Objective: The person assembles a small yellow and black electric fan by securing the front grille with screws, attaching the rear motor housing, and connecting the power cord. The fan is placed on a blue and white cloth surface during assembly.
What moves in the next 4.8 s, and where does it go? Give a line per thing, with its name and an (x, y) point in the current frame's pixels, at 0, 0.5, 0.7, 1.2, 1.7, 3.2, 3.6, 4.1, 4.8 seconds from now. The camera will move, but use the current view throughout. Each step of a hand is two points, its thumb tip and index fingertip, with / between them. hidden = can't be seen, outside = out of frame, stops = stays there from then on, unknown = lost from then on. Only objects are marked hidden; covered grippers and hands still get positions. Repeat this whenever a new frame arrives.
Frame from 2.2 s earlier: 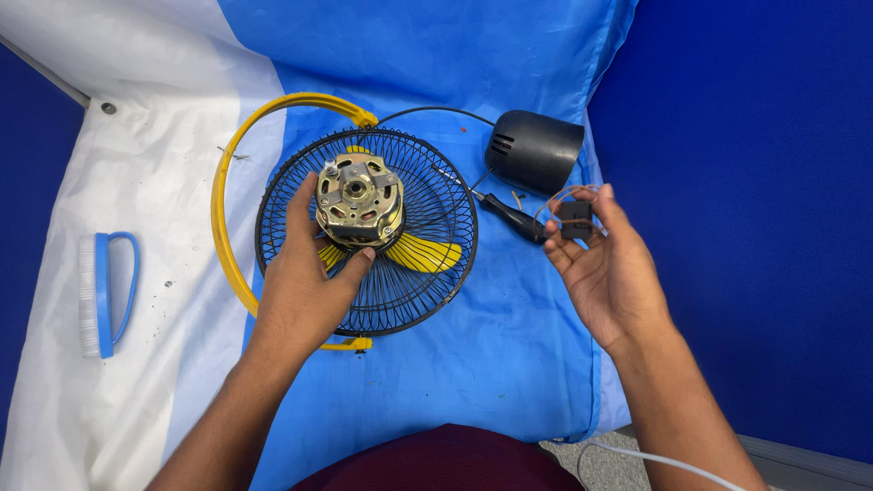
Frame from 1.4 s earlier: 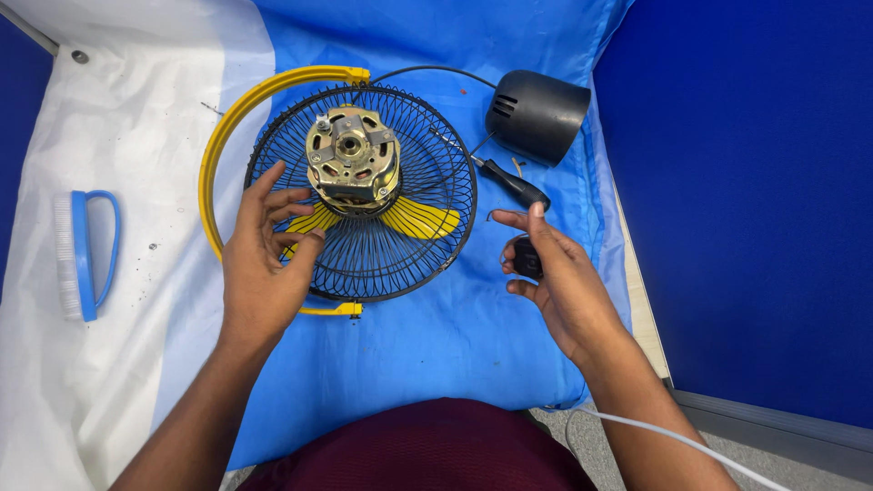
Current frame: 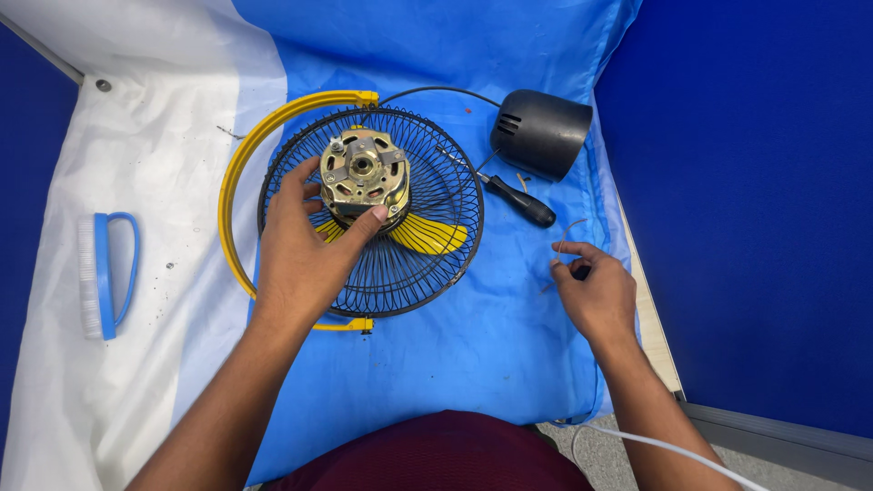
yellow and black electric fan: (368, 203) (365, 202) (364, 202) (363, 200) (361, 199) (349, 183) stops
small black capacitor with wires: (581, 271) (570, 282) (569, 281) (571, 279) (571, 279) (477, 255) (437, 257) (451, 258) (439, 231)
left hand: (383, 215)/(315, 161) (376, 195)/(325, 160) (378, 200)/(325, 159) (392, 207)/(339, 137) (393, 210)/(339, 128) (403, 204)/(414, 215) (394, 199)/(422, 202) (416, 246)/(411, 207) (380, 225)/(395, 232)
right hand: (554, 267)/(557, 251) (549, 278)/(562, 266) (549, 277)/(560, 268) (552, 272)/(563, 275) (553, 272)/(564, 275) (462, 205)/(454, 223) (394, 243)/(404, 243) (415, 211)/(412, 259) (394, 209)/(396, 215)

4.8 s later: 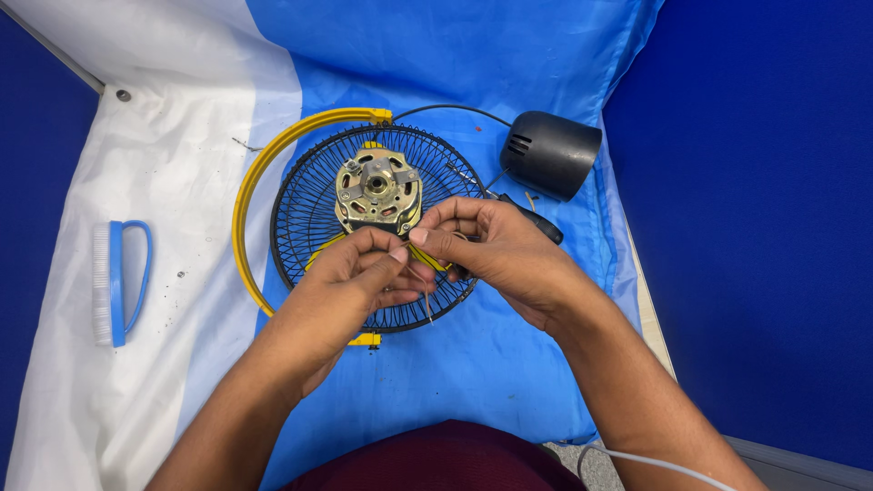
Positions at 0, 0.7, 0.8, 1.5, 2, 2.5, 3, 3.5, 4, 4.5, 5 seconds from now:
small black capacitor with wires: (461, 259) (514, 275) (505, 268) (447, 226) (423, 277) (428, 298) (421, 277) (416, 246) (410, 233) (369, 226) (338, 239)
black motor housing with cord: (550, 154) (550, 154) (550, 154) (550, 154) (550, 154) (550, 154) (550, 154) (550, 154) (550, 154) (551, 155) (565, 118)
left hand: (404, 252)/(417, 258) (405, 282)/(412, 290) (392, 271)/(397, 276) (444, 275)/(441, 274) (423, 250)/(418, 246) (413, 262)/(417, 269) (405, 242)/(416, 247) (410, 252)/(425, 247) (407, 240)/(420, 243) (365, 236)/(381, 242) (337, 249)/(349, 252)
right hand: (419, 237)/(419, 242) (473, 261)/(469, 266) (475, 257)/(460, 249) (431, 237)/(441, 200) (441, 249)/(409, 263) (439, 290)/(424, 282) (439, 261)/(422, 255) (440, 232)/(422, 227) (447, 226)/(447, 226) (569, 139)/(562, 136) (587, 112)/(584, 103)

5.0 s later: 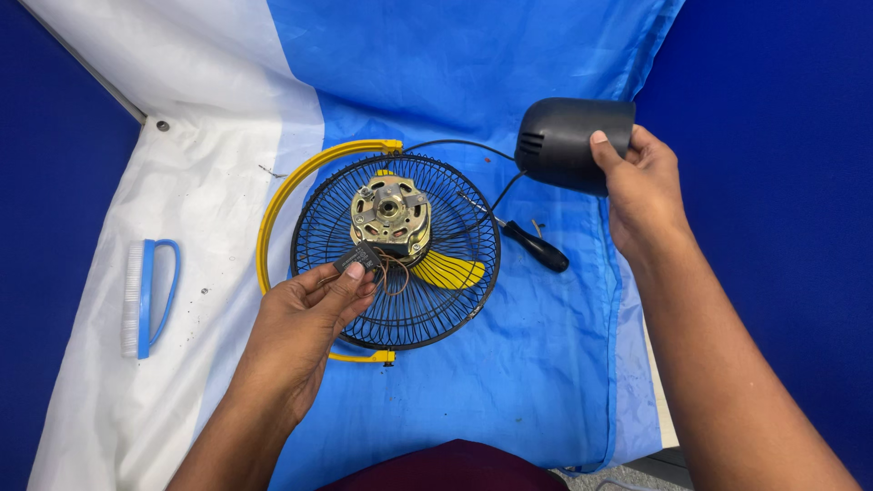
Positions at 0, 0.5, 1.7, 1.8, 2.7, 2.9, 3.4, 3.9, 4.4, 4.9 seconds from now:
small black capacitor with wires: (357, 261) (398, 256) (451, 307) (440, 293) (439, 228) (437, 222) (441, 235) (448, 243) (445, 176) (428, 188)
black motor housing with cord: (574, 145) (582, 178) (543, 194) (542, 194) (539, 195) (547, 197) (608, 124) (561, 114) (505, 151) (539, 146)
left hand: (356, 270)/(367, 272) (397, 266)/(394, 253) (455, 314)/(446, 295) (446, 296)/(432, 273) (426, 242)/(416, 210) (420, 239)/(408, 207) (425, 249)/(415, 215) (437, 241)/(419, 204) (441, 162)/(433, 143) (432, 182)/(417, 165)
right hand: (597, 138)/(594, 129) (600, 160)/(598, 158) (548, 187)/(550, 175) (553, 186)/(556, 180) (556, 185)/(559, 187) (560, 196)/(560, 195) (612, 120)/(622, 106) (537, 182)/(537, 160) (495, 211)/(483, 192) (539, 194)/(544, 163)

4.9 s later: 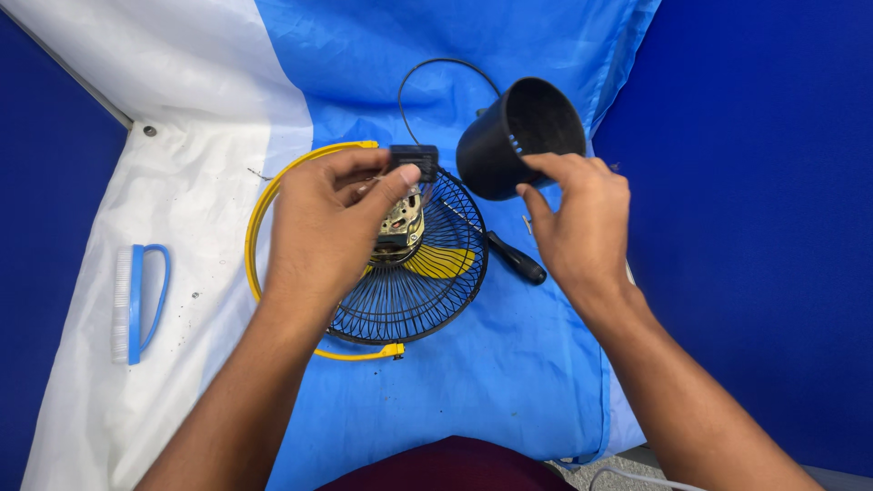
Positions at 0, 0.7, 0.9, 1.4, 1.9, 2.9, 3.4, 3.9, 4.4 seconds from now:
small black capacitor with wires: (413, 162) (574, 291) (604, 280) stops
black motor housing with cord: (520, 139) (571, 92) (573, 90) (460, 56) (440, 131) (384, 182) (385, 209) (384, 208) (380, 216)
left hand: (418, 179)/(402, 165) (560, 297)/(531, 276) (565, 254)/(542, 225) (413, 17)/(389, 18) (327, 6)/outside (414, 227)/(353, 118) (393, 271)/(311, 177) (388, 285)/(326, 194) (336, 168)/(296, 119)
right hand: (522, 190)/(525, 160) (563, 129)/(573, 93) (566, 120)/(580, 86) (502, 84)/(500, 48) (508, 122)/(493, 118) (500, 202)/(501, 187) (425, 230)/(456, 142) (386, 254)/(381, 149) (382, 269)/(386, 154)

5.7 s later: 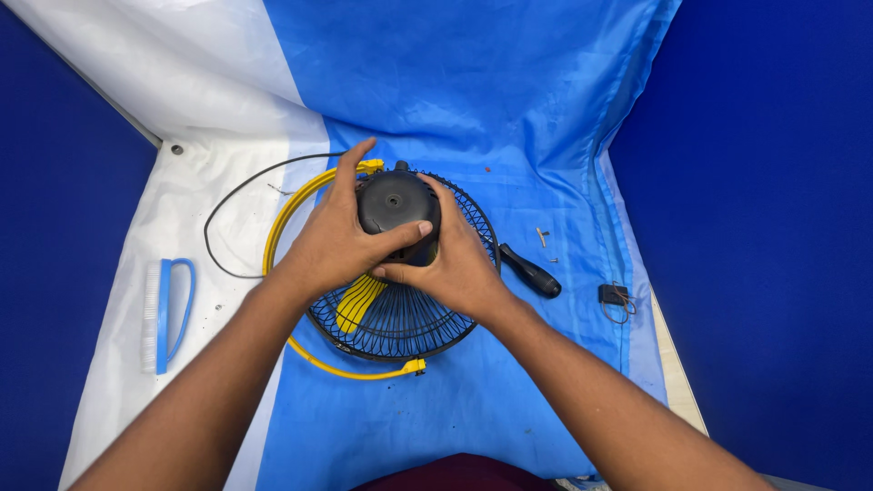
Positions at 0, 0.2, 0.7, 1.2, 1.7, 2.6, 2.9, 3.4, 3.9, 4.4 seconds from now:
black motor housing with cord: (398, 218) (403, 214) (401, 229) (410, 231) (401, 229) (415, 219) (411, 218) (406, 223) (400, 221) (410, 222)
left hand: (424, 234)/(366, 141) (429, 227)/(371, 153) (411, 271)/(415, 172) (448, 218)/(413, 176) (399, 262)/(432, 179) (457, 230)/(404, 170) (459, 225)/(385, 176) (427, 219)/(369, 181) (437, 321)/(420, 291) (450, 217)/(381, 128)
right hand: (377, 274)/(418, 175) (379, 265)/(435, 180) (394, 286)/(437, 169) (417, 291)/(458, 165) (446, 269)/(472, 179) (407, 287)/(443, 207) (403, 287)/(440, 207) (468, 270)/(496, 188) (487, 255)/(502, 246) (475, 260)/(466, 267)

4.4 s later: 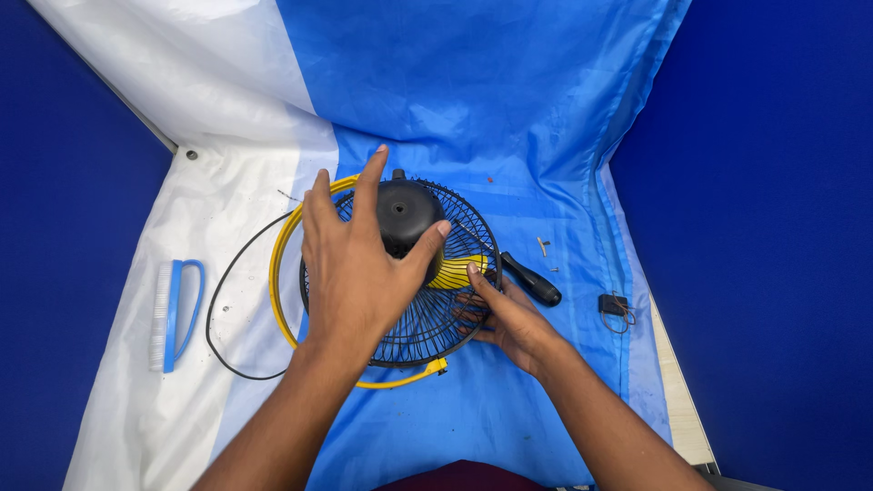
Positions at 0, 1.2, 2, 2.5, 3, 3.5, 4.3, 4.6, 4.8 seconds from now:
yellow and black electric fan: (400, 270) (353, 167) (381, 227) (383, 199) (396, 188) (362, 211) (366, 186) (364, 187) (361, 191)
black motor housing with cord: (405, 229) (307, 189) hidden hidden hidden hidden hidden hidden hidden
left hand: (444, 224)/(374, 138) (263, 183)/(333, 143) unknown
right hand: (472, 267)/(464, 274) (312, 235)/(340, 112) (574, 172)/(518, 180) (575, 117)/(541, 129) (544, 116)/(536, 117) (542, 97)/(505, 122) (495, 186)/(501, 163) (486, 197)/(496, 150) (484, 197)/(508, 139)

